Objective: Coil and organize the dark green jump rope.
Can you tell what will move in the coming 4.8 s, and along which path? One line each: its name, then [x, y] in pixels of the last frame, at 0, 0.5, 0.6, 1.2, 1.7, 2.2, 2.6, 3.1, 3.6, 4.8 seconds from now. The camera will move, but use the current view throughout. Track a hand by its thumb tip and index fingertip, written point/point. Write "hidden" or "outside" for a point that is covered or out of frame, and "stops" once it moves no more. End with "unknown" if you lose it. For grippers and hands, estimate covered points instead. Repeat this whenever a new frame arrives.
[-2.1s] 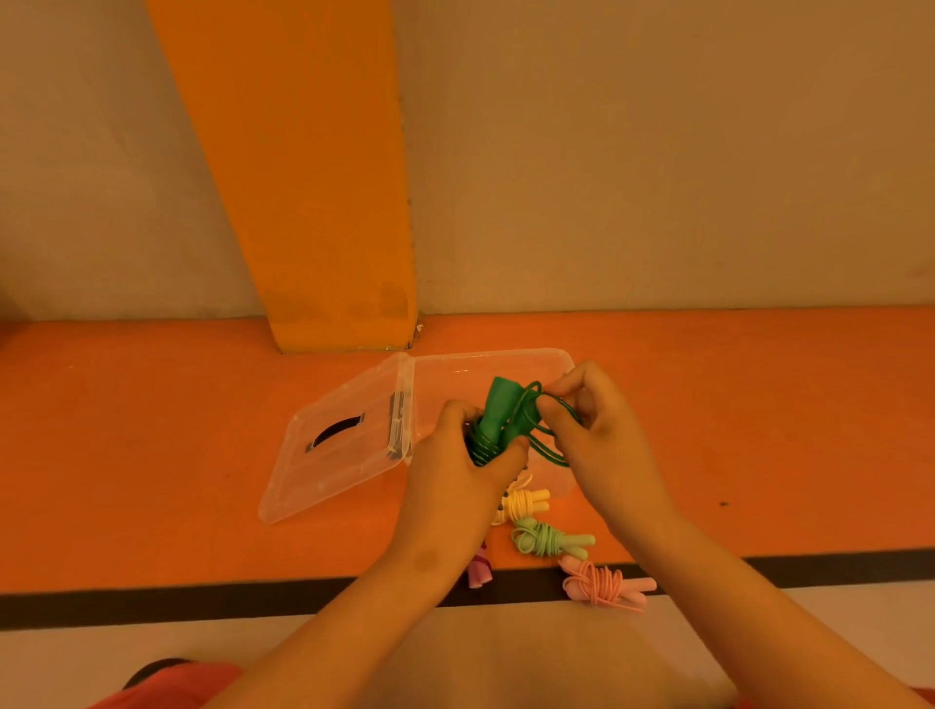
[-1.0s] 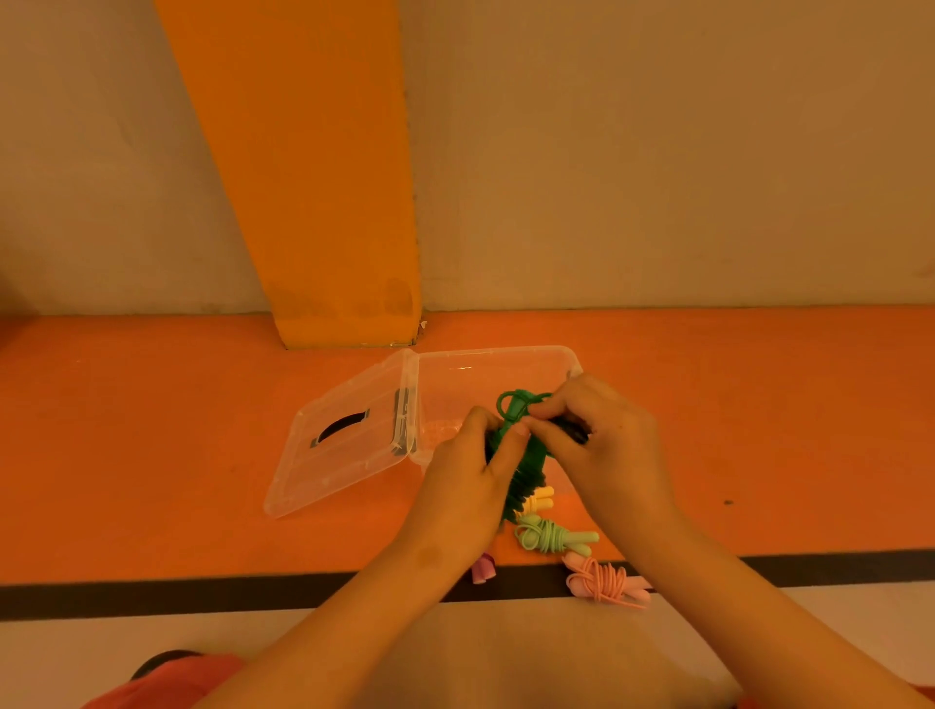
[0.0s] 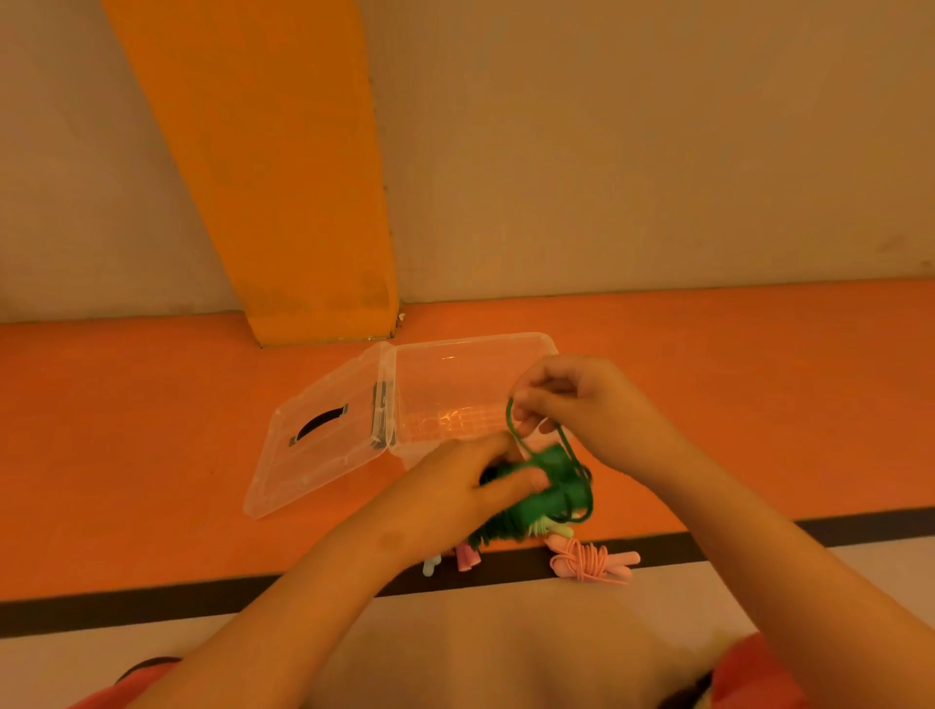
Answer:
dark green jump rope: [523, 500] [511, 484] [497, 468] [479, 440] [467, 448] [479, 413] [482, 413] [468, 407] [477, 388] [493, 494]
left hand: [553, 472]/[536, 487] [545, 444]/[513, 462] [517, 418]/[497, 449] [495, 377]/[500, 411] [456, 379]/[492, 416] [462, 372]/[490, 374] [444, 373]/[484, 384] [441, 364]/[481, 375] [464, 367]/[475, 354] [505, 510]/[489, 501]
right hand: [514, 398]/[513, 406] [543, 331]/[522, 349] [541, 343]/[528, 356] [505, 396]/[501, 373] [492, 426]/[471, 408] [464, 418]/[478, 360] [492, 383]/[478, 393] [459, 421]/[470, 386] [459, 438]/[489, 371] [489, 539]/[511, 492]

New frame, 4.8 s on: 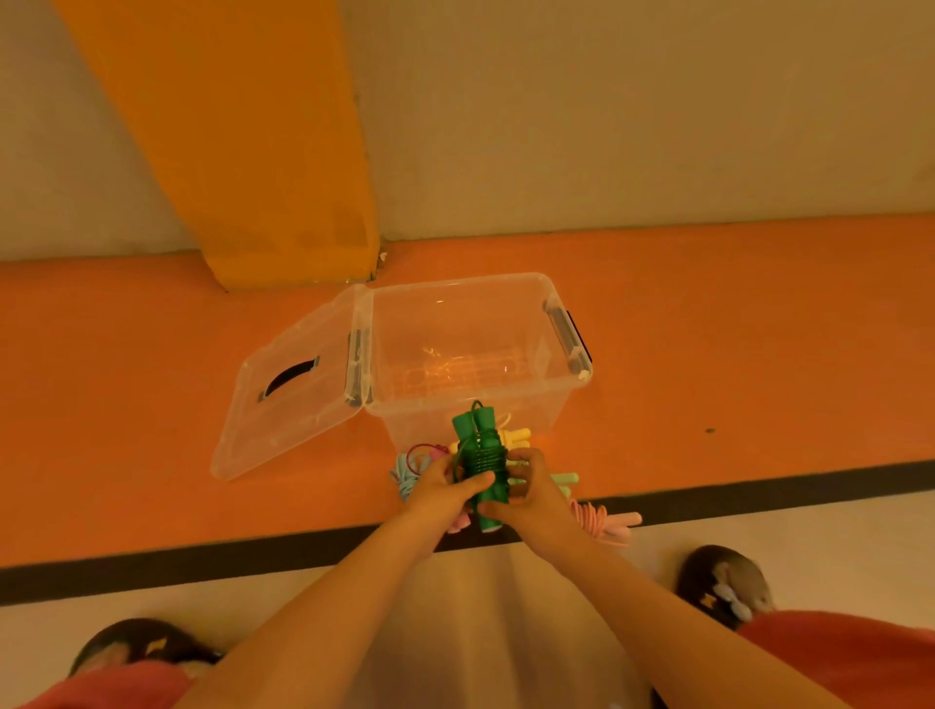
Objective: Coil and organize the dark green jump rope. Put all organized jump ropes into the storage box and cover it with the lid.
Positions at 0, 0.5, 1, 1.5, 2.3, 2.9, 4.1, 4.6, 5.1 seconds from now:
dark green jump rope: [484, 462] [511, 435] [503, 416] [493, 514] stops
yellow jump rope: [511, 439] [511, 439] [511, 439] [511, 439] [511, 439] [527, 358] [576, 376] [784, 360] hidden
light green jump rope: [557, 481] [557, 481] [557, 481] [557, 481] [557, 481] [525, 472] [554, 432] [633, 300] [598, 247]
left hand: [496, 479]/[479, 468] [505, 441]/[490, 436] [477, 394]/[482, 410] [454, 491]/[437, 474] [485, 489]/[473, 472] [510, 460]/[499, 421] [537, 407]/[528, 370] [590, 347]/[563, 308] [533, 308]/[501, 284]
right hand: [478, 512]/[504, 459] [506, 493]/[530, 423] [507, 458]/[516, 398] [484, 541]/[502, 496] [540, 506]/[547, 471] [531, 487]/[538, 465] [560, 431]/[559, 465] [603, 321]/[570, 314] [541, 296]/[531, 266]

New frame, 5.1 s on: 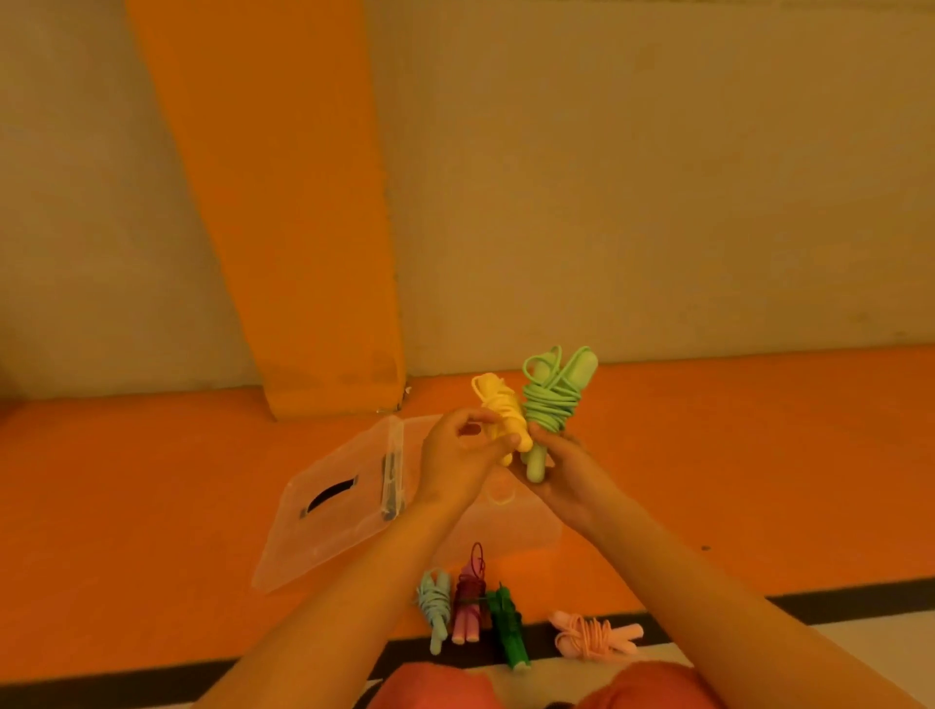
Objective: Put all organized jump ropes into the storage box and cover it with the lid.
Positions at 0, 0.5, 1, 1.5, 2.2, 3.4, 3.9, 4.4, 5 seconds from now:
yellow jump rope: [503, 411] [454, 413] hidden hidden [453, 492] [446, 487] [439, 491] stops
light green jump rope: [552, 401] [483, 396] [469, 445] [472, 467] [476, 476] [468, 470] [460, 484] stops
left hand: [518, 436]/[499, 421] [471, 420]/[447, 416] unknown
right hand: [524, 428]/[519, 408] [471, 425]/[482, 415] [467, 467]/[480, 465] [468, 489]/[474, 490] [473, 493]/[474, 496] [462, 491]/[465, 482] [455, 498]/[466, 498] [454, 503]/[459, 499] [459, 473]/[463, 457]

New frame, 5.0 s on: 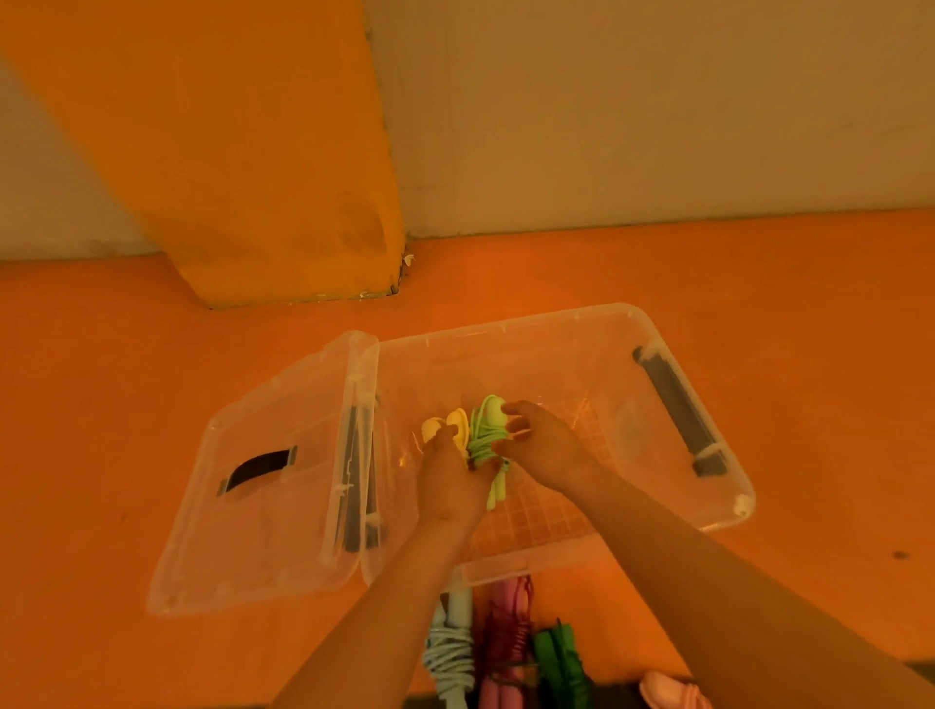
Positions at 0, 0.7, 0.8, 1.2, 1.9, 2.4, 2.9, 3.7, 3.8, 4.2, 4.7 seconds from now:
light pink jump rope: [673, 693] [673, 693] [673, 693] [699, 705] [652, 549] [585, 406] [579, 414] [580, 433] [582, 440] [590, 423] [588, 422]
light blue jump rope: [450, 652] [450, 652] [442, 636] [441, 635] [506, 572] [505, 428] [532, 425] [537, 431] [540, 432] [546, 426] [541, 432]
left hand: [494, 457]/[473, 432] [490, 669]/[446, 634] [481, 689]/[420, 662] [475, 704]/[454, 692] outside/[511, 683] [531, 484]/[511, 476] [547, 464]/[549, 464] [579, 468]/[533, 443] [569, 471]/[524, 438] [574, 448]/[567, 431] [549, 469]/[556, 460]
right hand: [493, 447]/[499, 408] [605, 689]/[601, 658] [628, 707]/[625, 642] outside/[728, 663] outside/[695, 616] [570, 463]/[585, 461] [570, 432]/[582, 444] [579, 459]/[610, 431] [587, 462]/[609, 441] [603, 447]/[629, 423] [600, 446]/[619, 420]

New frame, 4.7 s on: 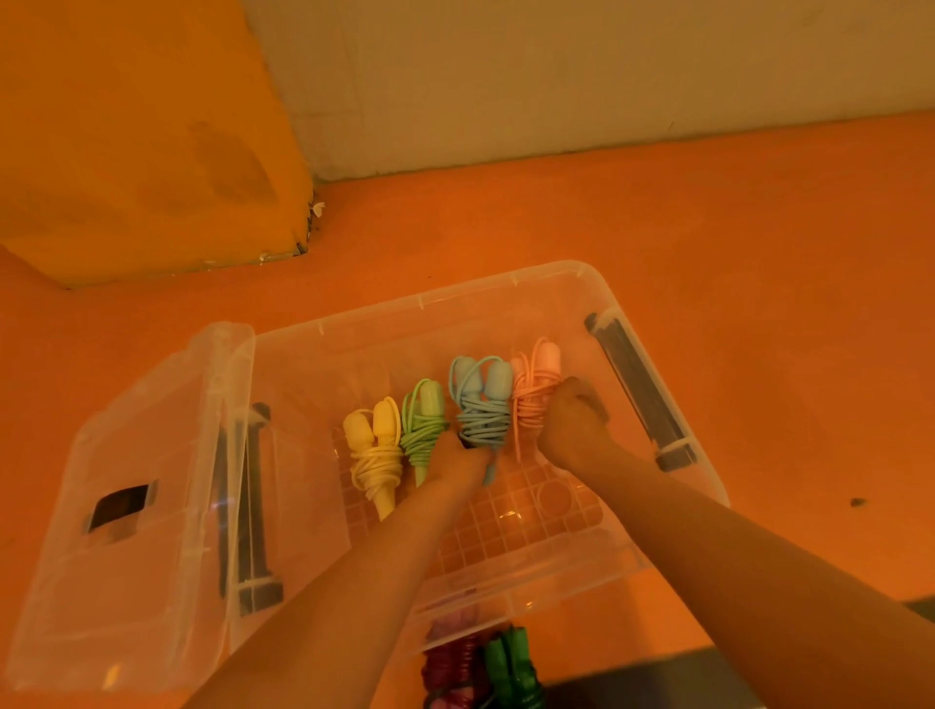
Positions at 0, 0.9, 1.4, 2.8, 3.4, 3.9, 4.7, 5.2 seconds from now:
dark green jump rope: [513, 674] [513, 674] [513, 674] outside [573, 465] [539, 471] [537, 515] [542, 496]
magenta jump rope: [451, 665] [451, 665] [451, 665] outside [375, 475] [426, 467] [415, 514] [421, 528]
left hand: [490, 454]/[497, 444] [514, 460]/[506, 455] [486, 491]/[465, 446] outside [330, 547]/[328, 479] [392, 499]/[395, 465] [360, 548]/[372, 516] unknown
right hand: [545, 424]/[567, 391] [546, 432]/[544, 405] [518, 475]/[498, 451] outside [600, 550]/[573, 463] [555, 499]/[543, 448] [563, 539]/[529, 484] [582, 517]/[545, 471]

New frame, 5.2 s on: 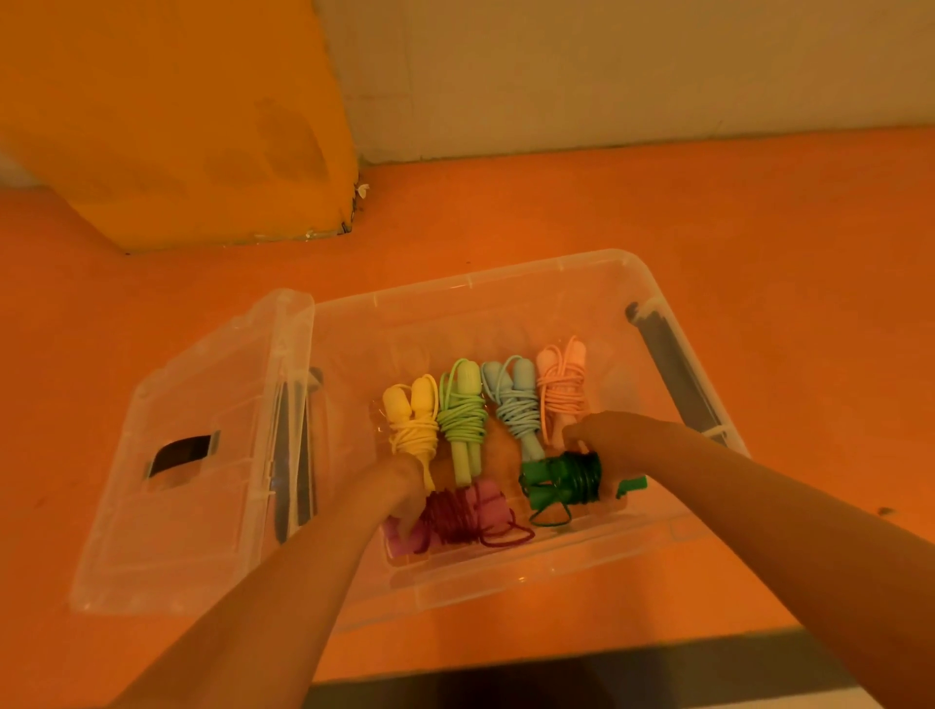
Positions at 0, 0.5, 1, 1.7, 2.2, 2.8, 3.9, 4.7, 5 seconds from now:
dark green jump rope: [570, 479] [554, 490] [531, 494] stops
clear plastic lid with black handle: [181, 455] [181, 455] [181, 455] [204, 456] [265, 424] [453, 384] [489, 362] stops
right hand: [609, 502]/[574, 456] [591, 500]/[547, 452] [527, 470]/[507, 429] [279, 495]/[305, 484] [426, 469]/[432, 466] [682, 428]/[681, 399] [692, 430]/[754, 418] [709, 440]/[722, 406] [691, 417]/[722, 392]

